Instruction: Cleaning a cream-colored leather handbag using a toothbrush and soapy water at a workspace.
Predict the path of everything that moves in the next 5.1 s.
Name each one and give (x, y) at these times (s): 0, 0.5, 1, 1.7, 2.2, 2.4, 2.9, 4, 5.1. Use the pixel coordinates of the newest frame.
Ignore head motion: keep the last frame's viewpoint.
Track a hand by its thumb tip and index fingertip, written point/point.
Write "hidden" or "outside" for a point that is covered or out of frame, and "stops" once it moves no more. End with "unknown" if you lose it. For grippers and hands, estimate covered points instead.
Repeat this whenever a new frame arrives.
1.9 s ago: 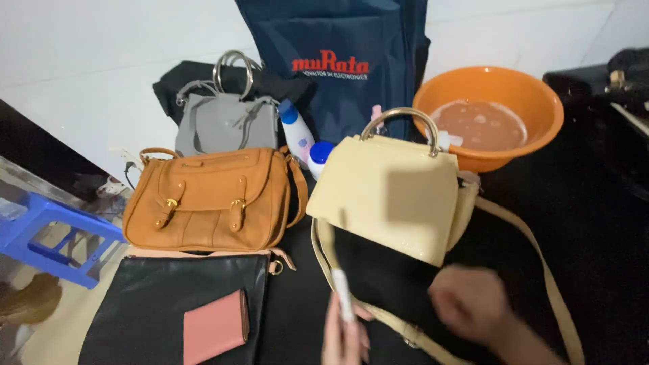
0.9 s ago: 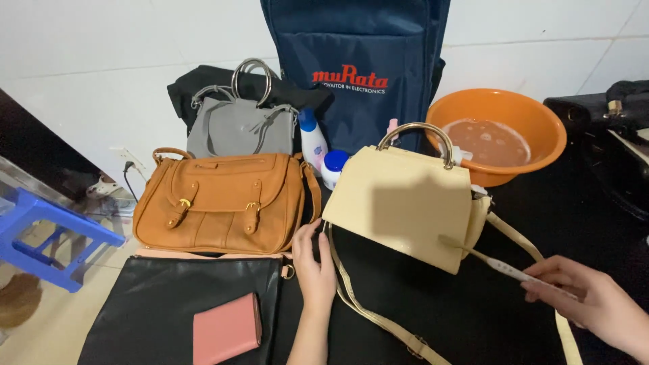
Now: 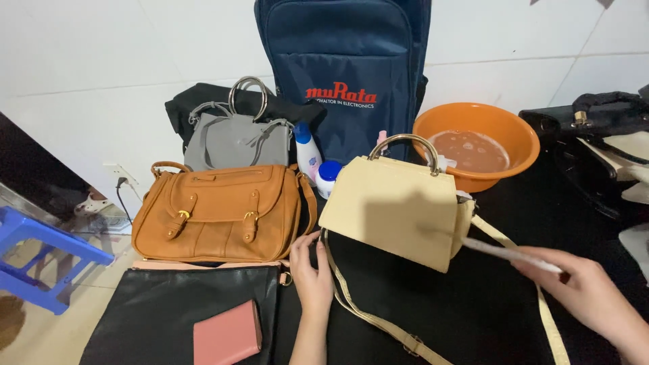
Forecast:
white and beige toothbrush: (487, 248) (491, 255) (490, 239) (498, 239) (493, 243) (484, 237) (486, 240) (504, 248) (487, 232)
right hand: (528, 272)/(514, 253) (528, 275)/(515, 260) (525, 253)/(514, 240) (536, 235)/(531, 238) (529, 242)/(521, 244) (518, 242)/(509, 244) (522, 246)/(515, 243) (543, 239)/(539, 248) (525, 240)/(511, 238)

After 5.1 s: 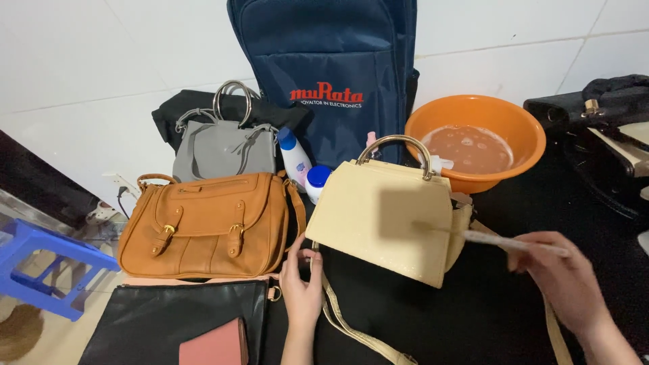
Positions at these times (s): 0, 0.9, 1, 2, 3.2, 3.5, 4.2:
white and beige toothbrush: (489, 238) (510, 243) (511, 233) (499, 247) (485, 234) (508, 232) (495, 234)
right hand: (530, 247)/(515, 245) (556, 241)/(546, 246) (558, 235)/(543, 232) (533, 244)/(524, 258) (516, 249)/(507, 242) (544, 237)/(536, 234) (535, 242)/(520, 238)

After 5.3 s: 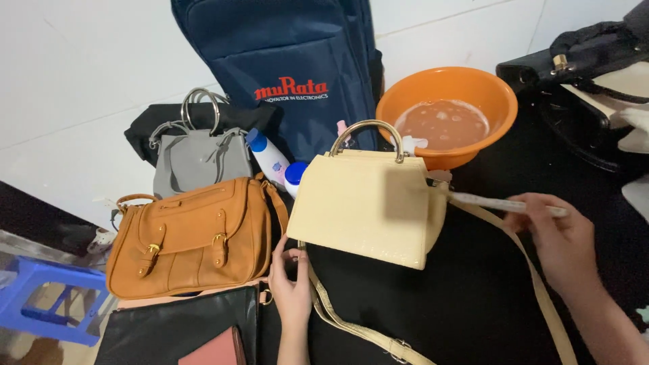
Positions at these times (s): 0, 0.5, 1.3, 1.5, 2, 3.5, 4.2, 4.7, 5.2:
white and beige toothbrush: (485, 202) (466, 232) (466, 232) (459, 220) (459, 214) (453, 193) (452, 202) stops
right hand: (530, 198)/(510, 201) (512, 214)/(497, 229) (512, 218)/(494, 228) (504, 225)/(488, 222) (494, 235)/(488, 213) (498, 212)/(488, 198) (504, 214)/(492, 208) stops

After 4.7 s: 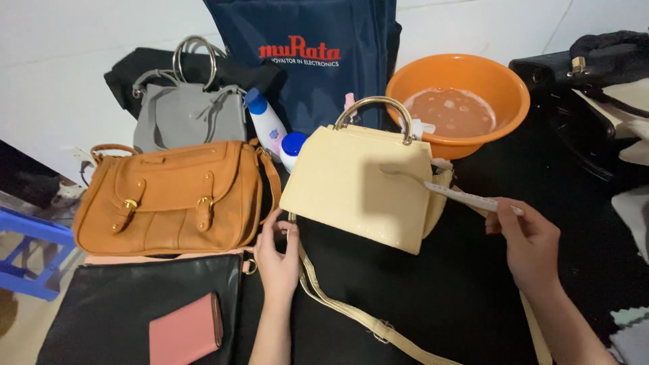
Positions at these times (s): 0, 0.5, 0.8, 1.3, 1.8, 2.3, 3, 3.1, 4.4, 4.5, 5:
white and beige toothbrush: (451, 194) (448, 193) (448, 193) (461, 194) (429, 198) (362, 234) (333, 272) (301, 262) (297, 236) (320, 241) (349, 255)
left hand: (291, 228)/(282, 211) (292, 230)/(283, 212) (293, 230)/(283, 212) (293, 229)/(282, 212) (396, 267)/(400, 246) (395, 264)/(414, 268) (316, 312)/(337, 310) (292, 302)/(309, 296) (285, 271)/(295, 280) (305, 283)/(311, 288) (330, 295)/(332, 288)
right hand: (503, 206)/(486, 204) (501, 207)/(486, 204) (501, 208)/(486, 206) (513, 203)/(496, 199) (478, 228)/(465, 212) (463, 252)/(447, 246) (471, 219)/(460, 232) (472, 221)/(461, 232) (465, 221)/(456, 236) stops

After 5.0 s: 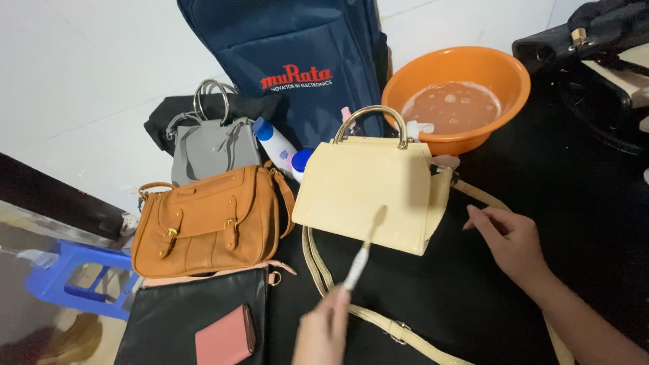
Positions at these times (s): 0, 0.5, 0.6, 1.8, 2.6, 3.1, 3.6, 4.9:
white and beige toothbrush: (361, 257) (317, 231) (345, 242) (308, 243) (301, 251) (307, 249) (307, 250) (312, 259)
left hand: (345, 296)/(349, 289) (310, 262)/(317, 260) (330, 271)/(339, 269) (296, 279)/(299, 271) (290, 291)/(293, 276) (298, 292)/(300, 281) (298, 293)/(299, 281) (305, 302)/(307, 292)
right hand: (472, 213)/(466, 231) (472, 215)/(467, 231) (469, 215)/(465, 232) (468, 215)/(463, 233) (465, 217)/(459, 230) (432, 144)/(427, 142) (389, 115)/(394, 112) (381, 132)/(415, 145)

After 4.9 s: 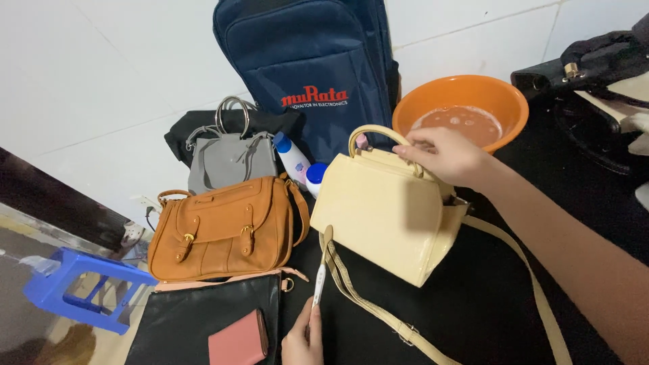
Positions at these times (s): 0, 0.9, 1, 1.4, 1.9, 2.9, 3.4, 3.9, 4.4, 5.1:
white and beige toothbrush: (322, 268) (357, 266) (357, 267) (354, 259) (342, 270) (359, 269) stops
cream leather handbag with gold handles: (384, 214) (421, 202) (420, 203) (418, 215) (417, 214) (417, 213) (419, 214) (426, 210) (434, 209) (437, 209)
left hand: (315, 309)/(317, 300) (347, 305)/(350, 295) (346, 305)/(349, 293) (345, 297)/(345, 280) (333, 314)/(337, 302) (350, 305)/(353, 293) stops
right hand: (395, 148)/(426, 160) (445, 139)/(445, 123) (466, 144)/(472, 129) (519, 189)/(505, 191) (496, 197)/(493, 192) (498, 195)/(504, 188) (502, 192)/(506, 193) (518, 188)/(514, 193) (525, 186)/(522, 194) (527, 187)/(523, 194)

